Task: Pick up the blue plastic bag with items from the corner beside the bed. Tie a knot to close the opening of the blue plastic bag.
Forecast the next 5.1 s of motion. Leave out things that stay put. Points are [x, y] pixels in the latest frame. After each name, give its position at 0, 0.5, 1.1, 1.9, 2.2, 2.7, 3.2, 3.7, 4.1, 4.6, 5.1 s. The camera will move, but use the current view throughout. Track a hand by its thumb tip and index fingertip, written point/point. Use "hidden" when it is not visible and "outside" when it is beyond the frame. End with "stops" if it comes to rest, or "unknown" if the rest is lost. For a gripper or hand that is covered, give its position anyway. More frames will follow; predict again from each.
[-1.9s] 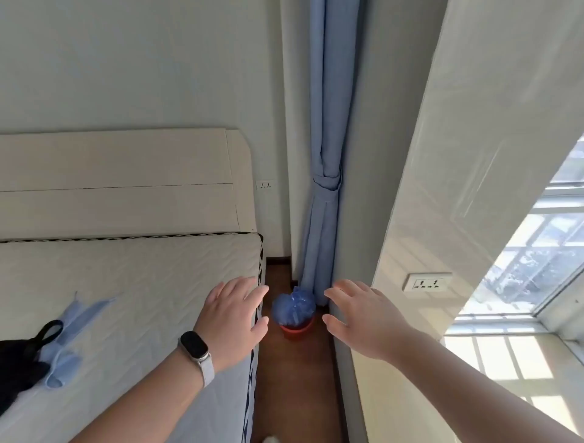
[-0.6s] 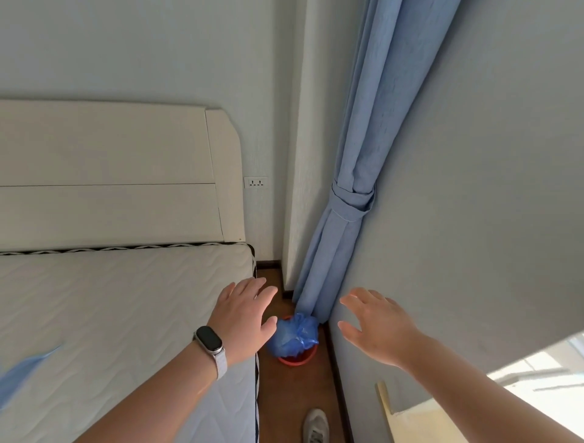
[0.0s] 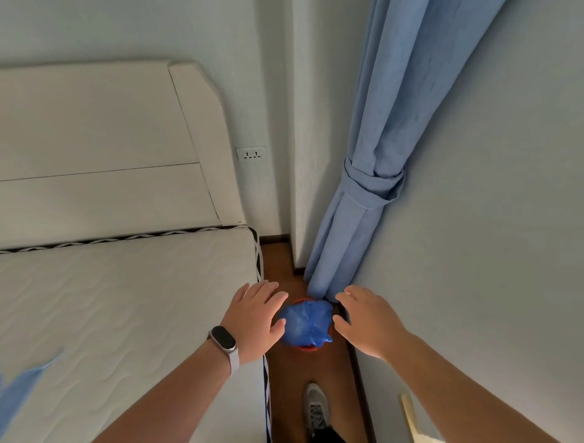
blue plastic bag with items: [307, 324] [307, 324] [307, 324] [312, 324] [315, 321] [312, 278] [316, 251] [322, 266] [315, 255] [308, 263] [300, 260]
left hand: [283, 322]/[284, 298] [282, 319]/[283, 303] [298, 347]/[302, 334] [304, 323]/[298, 334] [303, 304]/[299, 311] [305, 240]/[311, 235] [308, 185]/[315, 186] [317, 158]/[322, 169] [313, 169]/[318, 163] [326, 175]/[329, 177] [320, 187]/[312, 182]
right hand: [336, 314]/[339, 301] [322, 319]/[325, 311] [310, 342]/[315, 336] [322, 313]/[324, 316] [325, 294]/[326, 294] [326, 228]/[330, 232] [330, 188]/[330, 190] [326, 167]/[326, 165] [331, 159]/[332, 156] [325, 169]/[325, 158] [323, 184]/[318, 182]

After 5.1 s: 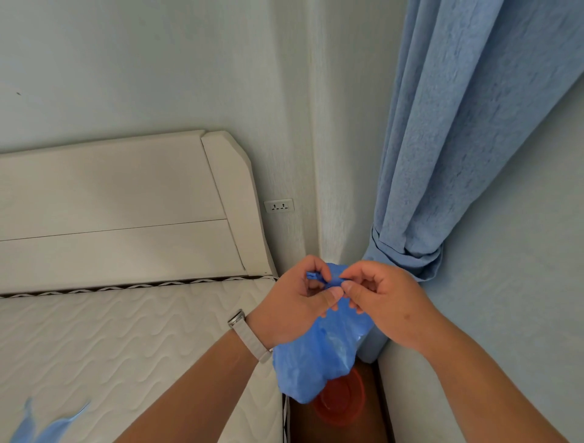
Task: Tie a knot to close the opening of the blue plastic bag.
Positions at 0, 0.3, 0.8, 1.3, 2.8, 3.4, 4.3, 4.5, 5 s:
blue plastic bag with items: [321, 344] [309, 353] [342, 373] [342, 341] [342, 361] [350, 373] [345, 359] [343, 361] [349, 372]
left hand: [338, 289]/[329, 284] [337, 302]/[325, 295] [346, 293]/[339, 285] [340, 285]/[334, 278] [340, 303]/[313, 310] [330, 294]/[305, 306] [331, 296]/[328, 285] [348, 310]/[341, 284] [333, 302]/[334, 304]
right hand: [343, 284]/[336, 285] [345, 272]/[341, 272] [345, 274]/[337, 276] [343, 284]/[338, 281] [334, 273]/[341, 291] [331, 288]/[331, 317] [341, 306]/[346, 320] [350, 309]/[354, 323] [339, 303]/[335, 307]

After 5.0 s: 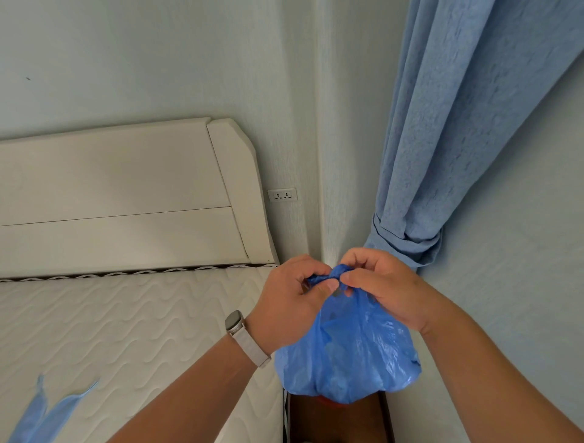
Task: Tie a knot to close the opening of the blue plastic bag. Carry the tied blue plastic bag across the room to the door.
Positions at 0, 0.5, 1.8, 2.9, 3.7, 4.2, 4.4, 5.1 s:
blue plastic bag with items: [348, 345] [315, 325] [317, 321] [288, 325] [292, 364] outside outside outside
left hand: [334, 278]/[335, 280] [321, 264]/[323, 259] [314, 251]/[322, 251] [231, 262]/[233, 270] [263, 277]/[275, 268] [237, 334]/[256, 319] [220, 351]/[232, 333] unknown
right hand: [339, 278]/[335, 283] [325, 274]/[325, 271] [346, 245]/[347, 258] [382, 234]/[376, 243] [290, 309]/[277, 319] [252, 344]/[242, 347] [231, 354]/[230, 358] outside

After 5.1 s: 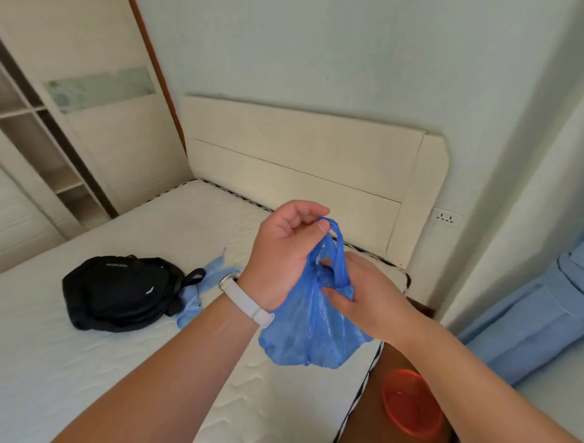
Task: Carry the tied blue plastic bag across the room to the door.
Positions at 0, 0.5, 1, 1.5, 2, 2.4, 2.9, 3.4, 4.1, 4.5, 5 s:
blue plastic bag with items: [313, 320] outside outside hidden hidden hidden hidden hidden hidden hidden hidden
left hand: [324, 225]/[329, 214] [17, 364]/outside outside unknown
right hand: [325, 288]/[319, 270] [88, 438]/[75, 412] outside unknown

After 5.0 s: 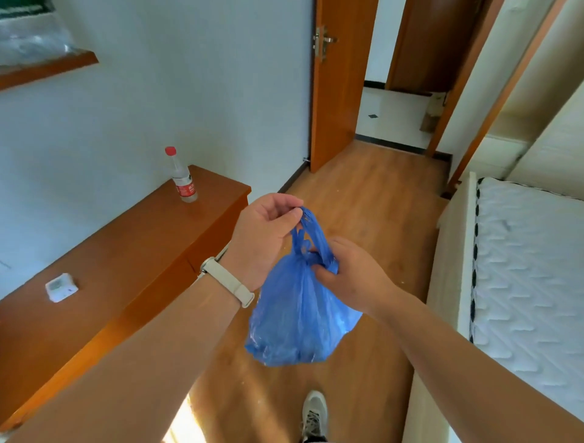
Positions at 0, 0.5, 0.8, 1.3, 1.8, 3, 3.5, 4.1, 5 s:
blue plastic bag with items: [299, 311] [337, 186] [350, 167] [354, 107] [356, 88] [373, 54] [378, 44] [412, 39] [455, 40]
left hand: [297, 212]/[303, 205] [354, 119]/[360, 112] [372, 101]/[379, 96] [380, 58]/[384, 53] [378, 48]/[381, 45] [388, 29]/[390, 25] [395, 22]/[397, 18] [429, 21]/[431, 18] [475, 28]/[476, 25]
right hand: [314, 265]/[315, 263] [354, 171]/[349, 167] [366, 149]/[362, 142] [370, 102]/[371, 103] [370, 81]/[369, 83] [384, 55]/[384, 54] [390, 45]/[390, 48] [420, 41]/[421, 43] [461, 45]/[463, 48]

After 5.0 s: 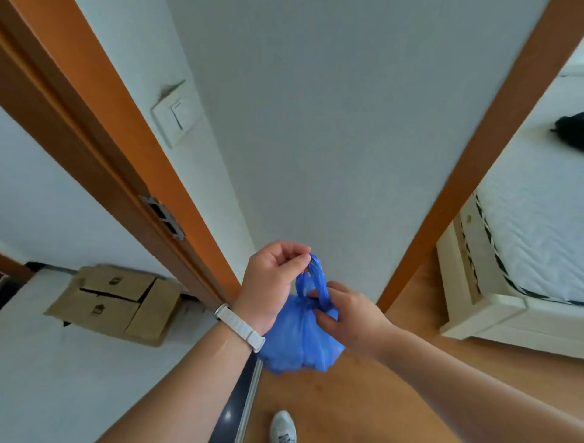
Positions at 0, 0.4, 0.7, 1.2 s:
blue plastic bag with items: [299, 336] [281, 280] [302, 287] [325, 312]
left hand: [306, 258]/[309, 253] [296, 233]/[296, 227] [309, 263]/[309, 258] [321, 300]/[323, 296]
right hand: [316, 311]/[313, 301] [299, 275]/[300, 274] [314, 290]/[315, 290] [327, 317]/[330, 316]

